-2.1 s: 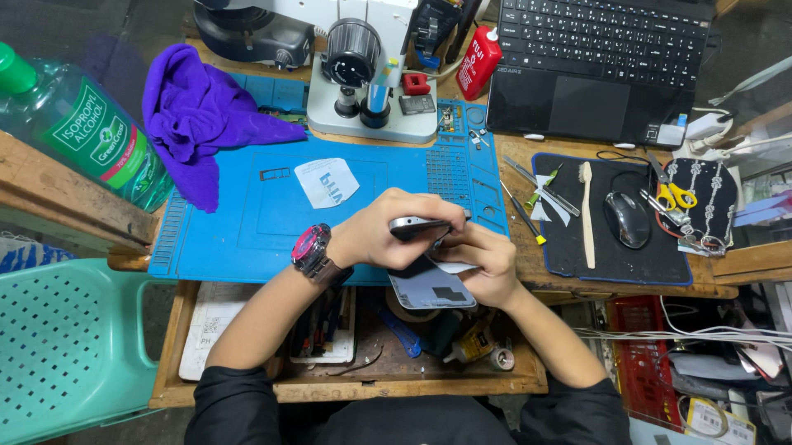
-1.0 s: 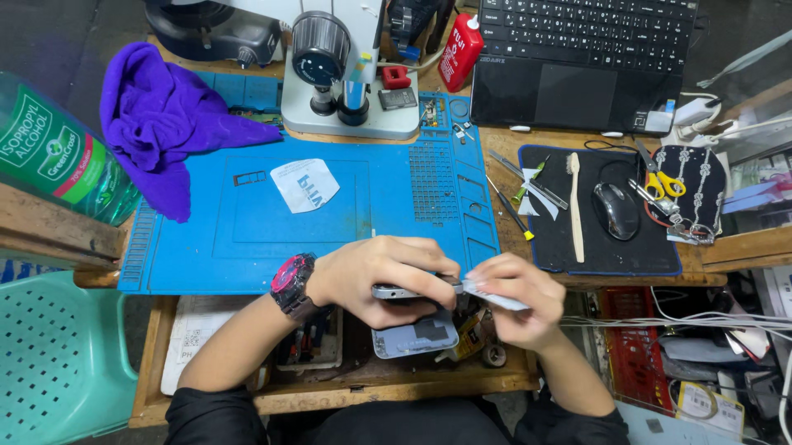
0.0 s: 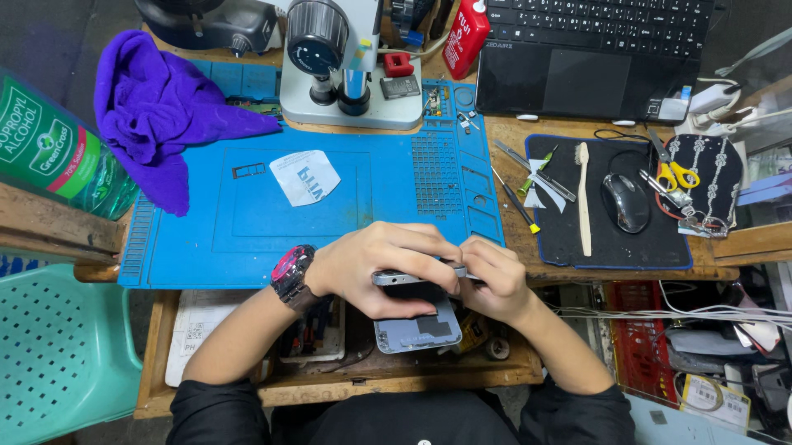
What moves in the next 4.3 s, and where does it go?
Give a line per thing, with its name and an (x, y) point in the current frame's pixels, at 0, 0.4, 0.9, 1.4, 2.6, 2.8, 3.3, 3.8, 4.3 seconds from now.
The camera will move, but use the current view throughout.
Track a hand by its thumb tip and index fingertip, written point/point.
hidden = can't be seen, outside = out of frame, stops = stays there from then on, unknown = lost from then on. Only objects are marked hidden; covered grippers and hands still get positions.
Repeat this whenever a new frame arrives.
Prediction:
dark smartphone body: (416, 278) (417, 265) (412, 233) (411, 228) (409, 211) (407, 208) (408, 202) (411, 211) (413, 207)
white phone back cover: (417, 326) (422, 311) (421, 278) (421, 272) (419, 254) stops
left hand: (429, 310)/(451, 289) (431, 292)/(456, 267) (429, 260)/(447, 226) (429, 253)/(446, 215) (426, 240)/(442, 198) (426, 235)/(438, 192) (426, 231)/(436, 186) (429, 240)/(442, 198) (430, 235)/(442, 192)
right hand: (450, 270)/(456, 259) (452, 273)/(448, 259) (437, 264)/(437, 241) (446, 263)/(429, 234) (443, 248)/(437, 239) (439, 252)/(431, 241) (436, 250)/(431, 245) (440, 246)/(443, 239) (442, 243)/(444, 239)

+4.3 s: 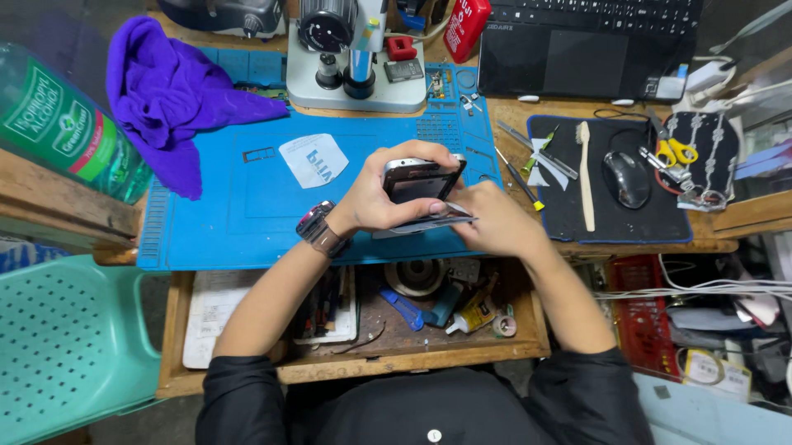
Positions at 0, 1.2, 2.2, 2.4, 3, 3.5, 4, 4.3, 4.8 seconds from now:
dark smartphone body: (422, 179) (403, 161) (347, 163) (356, 185) (363, 185) (356, 223) (417, 252) (454, 269) (440, 252)
white phone back cover: (424, 222) (409, 211) (405, 172) (412, 182) (409, 180) (375, 212) (388, 261) (383, 278) (394, 253)
thin printed plastic pry card: hidden (463, 213) (431, 260) (433, 263) (427, 235) (455, 237) (463, 235) (446, 248) (460, 232)
left hand: (439, 207)/(451, 163) (425, 182)/(429, 139) (387, 163)/(336, 126) (397, 184)/(344, 155) (402, 175)/(363, 169) (282, 205)/(315, 172) (367, 300)/(387, 223) (396, 279)/(406, 219) (357, 188)/(410, 183)
right hand: (447, 220)/(449, 215) (450, 212)/(443, 213) (436, 252)/(439, 235) (437, 251)/(439, 233) (435, 219)/(434, 211) (449, 214)/(453, 215) (442, 236)/(440, 222) (450, 289)/(433, 242) (451, 235)/(440, 227)

